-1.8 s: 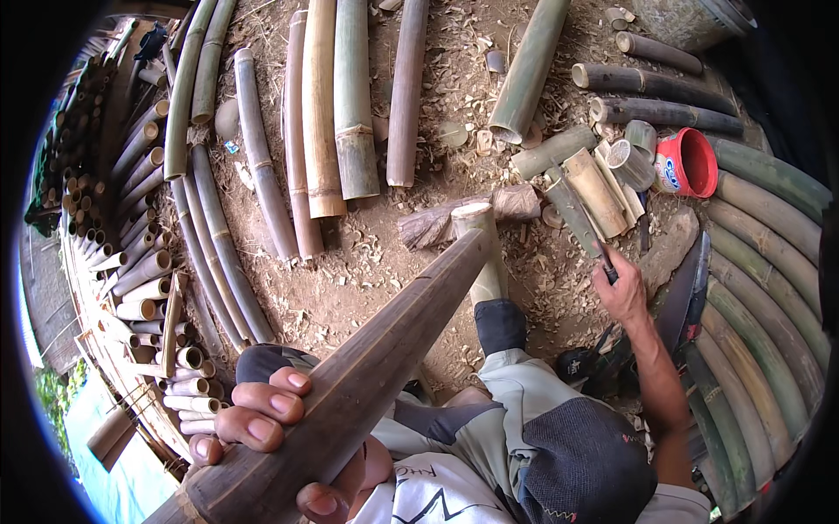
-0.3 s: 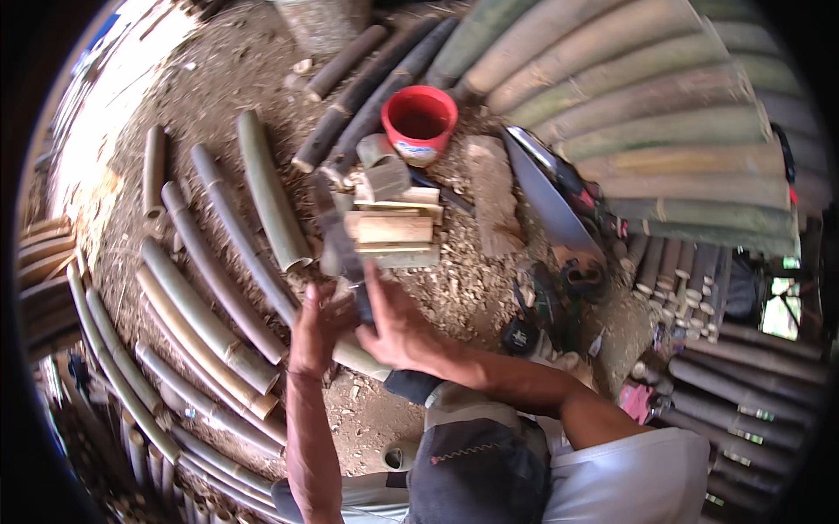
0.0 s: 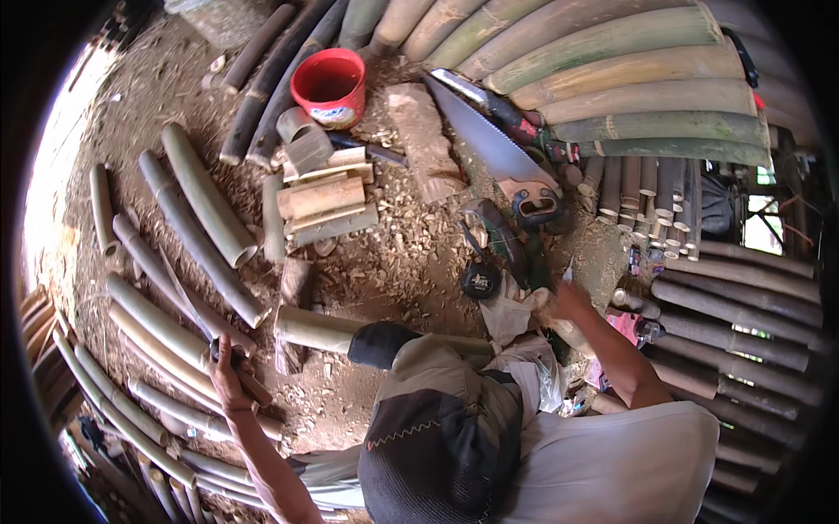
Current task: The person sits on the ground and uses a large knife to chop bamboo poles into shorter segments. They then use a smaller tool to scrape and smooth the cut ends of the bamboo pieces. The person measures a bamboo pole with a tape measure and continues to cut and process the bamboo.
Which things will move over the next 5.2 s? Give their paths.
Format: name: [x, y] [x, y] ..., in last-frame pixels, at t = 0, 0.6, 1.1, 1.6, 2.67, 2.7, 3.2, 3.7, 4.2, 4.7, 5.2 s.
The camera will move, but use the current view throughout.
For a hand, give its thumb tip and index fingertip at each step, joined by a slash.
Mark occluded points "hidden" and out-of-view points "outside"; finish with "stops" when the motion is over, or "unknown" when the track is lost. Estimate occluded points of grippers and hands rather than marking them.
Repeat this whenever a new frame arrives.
large knife with wooden handle: [203, 327] [232, 356] [274, 368] [276, 370] [281, 364] [280, 362] [270, 365] [304, 368] [326, 377] [321, 372] [317, 376]
frayed bamboo mallet: hidden [479, 245] [272, 240] [215, 283] [170, 222] [187, 218] [242, 302] [246, 258] [247, 280] [378, 371] [345, 342]
left hand: [219, 337]/[231, 344] [253, 393]/[248, 396] [273, 385]/[277, 402] [275, 385]/[278, 403] [284, 380]/[286, 397] [283, 379]/[286, 397] [270, 378]/[266, 397] [307, 395]/[300, 399] [327, 402]/[323, 404] [319, 398]/[319, 404] [315, 397]/[316, 403]
right hand: [527, 305]/[540, 262] [519, 301]/[508, 266] [316, 282]/[319, 238] [249, 348]/[249, 272] [193, 285]/[181, 229] [213, 294]/[199, 237] [292, 335]/[250, 277] [312, 314]/[268, 243] [311, 324]/[259, 253] [364, 315]/[317, 346] [379, 318]/[323, 332]

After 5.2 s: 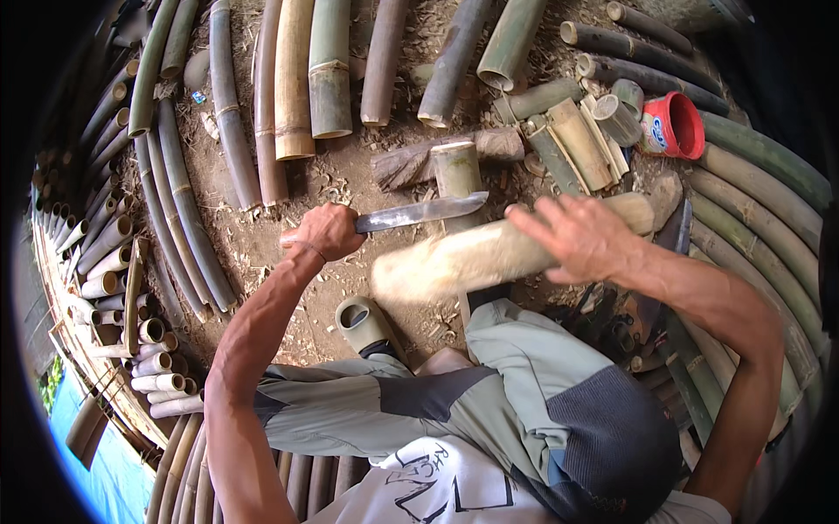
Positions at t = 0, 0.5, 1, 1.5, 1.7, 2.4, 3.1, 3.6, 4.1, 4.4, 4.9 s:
large knife with wooden handle: [391, 217] [399, 212] [395, 202] [403, 215] [395, 211] [389, 164] [383, 171] [394, 212] [329, 92] [348, 47] [375, 60]
frayed bamboo mallet: [505, 252] [512, 295] [492, 275] [504, 316] [542, 255] [505, 160] [486, 164] [523, 120] [522, 248] [507, 268] [507, 268]
small carving knife with dark handle: hidden hidden hidden hidden hidden hidden hidden hidden hidden [580, 390] [630, 319]
left hand: [364, 227]/[352, 230] [368, 218]/[356, 221] [367, 214]/[354, 214] [387, 239]/[364, 222] [381, 215]/[351, 222] [375, 172]/[331, 185] [372, 176]/[331, 189] [366, 228]/[354, 214] [349, 110]/[326, 127] [346, 69]/[319, 49] [341, 90]/[323, 52]
right hand: [546, 276]/[515, 225] [556, 251]/[538, 207] [549, 288]/[526, 234] [559, 322]/[554, 262] [584, 320]/[597, 250] [544, 211]/[561, 134] [526, 208]/[538, 130] [556, 203]/[575, 117] [532, 303]/[562, 255] [562, 315]/[582, 308] [615, 326]/[622, 323]

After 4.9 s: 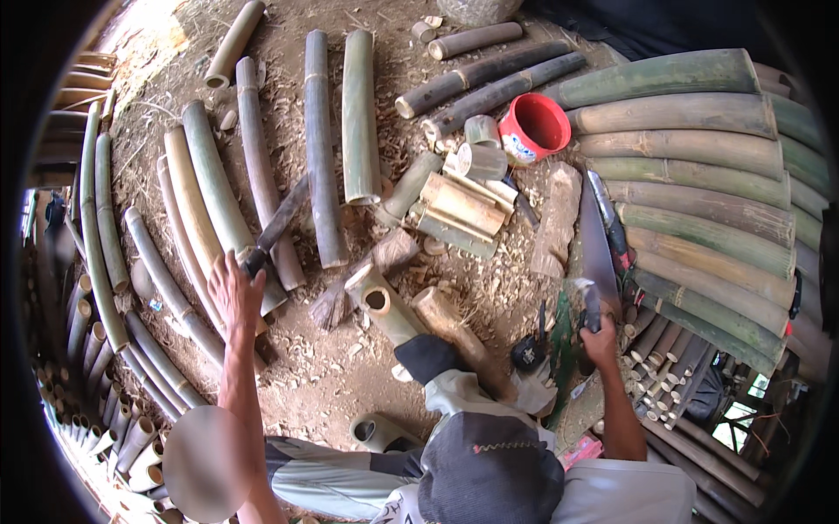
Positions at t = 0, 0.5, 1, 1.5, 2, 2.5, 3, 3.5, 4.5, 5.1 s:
small carving knife with dark handle: [591, 308] [561, 130] [441, 297] [414, 337] [415, 292] [407, 298] [422, 319] [353, 333] [391, 364] [380, 363]
left hand: [259, 274]/[229, 251] [422, 375]/[412, 363] [416, 304]/[464, 279] [407, 322]/[419, 350] [393, 296]/[410, 284] [396, 298]/[412, 289] [449, 358]/[431, 328] [344, 350]/[336, 344] [375, 391]/[368, 374] [364, 385]/[362, 369]
right hand: [582, 321]/[588, 314] [568, 138]/[571, 147] [461, 295]/[433, 280] [417, 354]/[415, 336] [426, 302]/[420, 295] [419, 306]/[416, 298] [402, 315]/[413, 318] [371, 306]/[362, 319] [396, 339]/[390, 351] [388, 339]/[382, 348]

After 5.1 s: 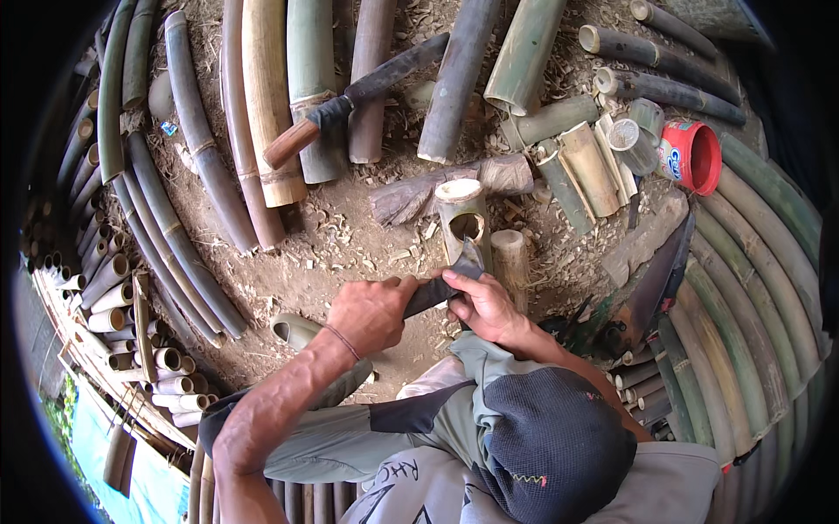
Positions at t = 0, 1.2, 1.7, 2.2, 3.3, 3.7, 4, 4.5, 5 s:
small carving knife with dark handle: [430, 293] [444, 288] [448, 198] [521, 280] [509, 229] [534, 233] [498, 282] [518, 258] [495, 189]
left hand: [402, 313]/[407, 292] [449, 317]/[436, 308] [466, 207]/[453, 210] [512, 282]/[481, 279] [480, 225]/[499, 220] [490, 232]/[519, 225] [490, 261]/[499, 287] [504, 240]/[505, 245] [453, 225]/[489, 220]
right hand: [452, 273]/[439, 277] [443, 271]/[445, 280] [495, 218]/[477, 218] [509, 284]/[504, 265] [509, 243]/[512, 238] [531, 246]/[527, 238] [497, 293]/[499, 270] [513, 272]/[512, 246] [485, 222]/[484, 212]

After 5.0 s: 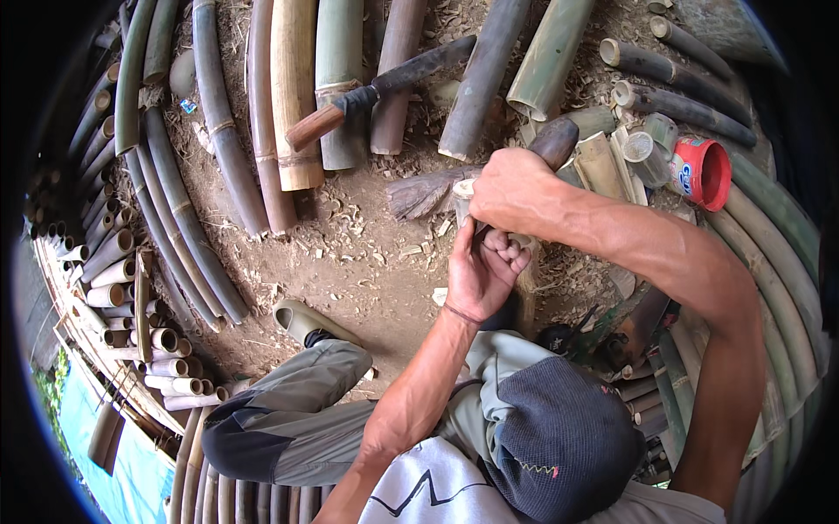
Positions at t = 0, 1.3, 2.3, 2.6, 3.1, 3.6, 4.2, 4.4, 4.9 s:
small carving knife with dark handle: [511, 190] [450, 253] [434, 283] [474, 305] [471, 295] [445, 273] [450, 210] [464, 295] [534, 256]
left hand: [468, 222]/[503, 220] [420, 247]/[413, 246] [392, 295]/[399, 280] [450, 319]/[450, 300] [454, 329]/[451, 309] [446, 298]/[433, 290] [462, 226]/[449, 228] [476, 329]/[432, 313] [525, 232]/[526, 261]
right hand: [499, 222]/[499, 213] [479, 247]/[451, 247] [459, 270]/[438, 272] [490, 289]/[480, 288] [475, 274]/[468, 284] [442, 261]/[442, 263] [504, 221]/[476, 223] [483, 279]/[464, 273] [527, 268]/[528, 244]

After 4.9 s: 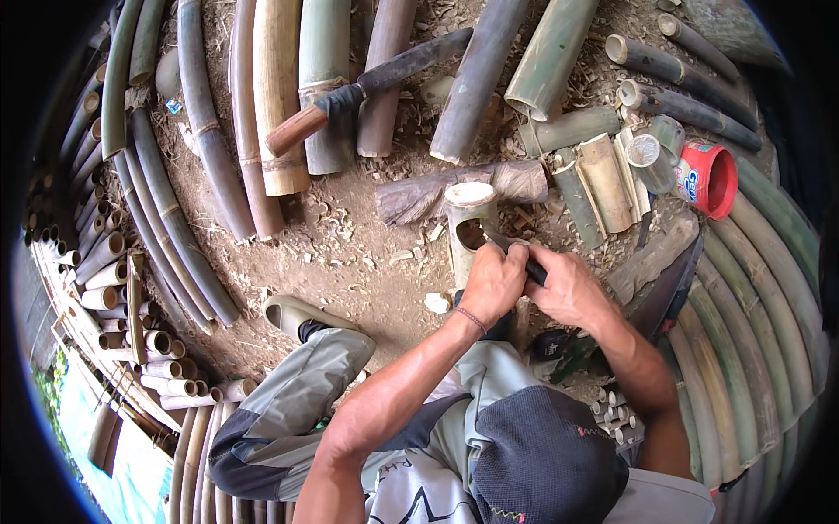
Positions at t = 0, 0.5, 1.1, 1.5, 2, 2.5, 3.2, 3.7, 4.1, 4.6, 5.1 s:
dark gray-brown bamboo pole: [480, 69] [480, 69] [480, 69] [480, 69] [480, 69] [480, 69] [480, 69] [480, 69] [480, 69] [480, 69] [567, 8]
large knife with wooden handle: [366, 86] [366, 86] [366, 86] [366, 86] [366, 86] [366, 86] [366, 86] [366, 86] [375, 84] [435, 107] [434, 97]
small carving knife with dark handle: [530, 266] [513, 205] [503, 287] [481, 292] [533, 286] [480, 298] [517, 251] [523, 212] [577, 273] [573, 300] [589, 339]
left hand: [520, 240]/[521, 270] [462, 225]/[486, 215] [495, 271]/[503, 306] [476, 259]/[459, 287] [510, 264]/[533, 259] [474, 268]/[471, 295] [515, 241]/[527, 254] [448, 247]/[479, 253] [374, 130]/[343, 83] [454, 153]/[422, 127] [480, 157]/[460, 146]
right hand: [522, 280]/[523, 253] [496, 244]/[495, 238] [498, 307]/[498, 285] [464, 300]/[475, 280] [543, 296]/[541, 270] [475, 315]/[479, 275] [530, 264]/[527, 241] [500, 229]/[499, 224] [564, 280]/[582, 250] [559, 309]/[582, 290] [520, 211]/[536, 183]

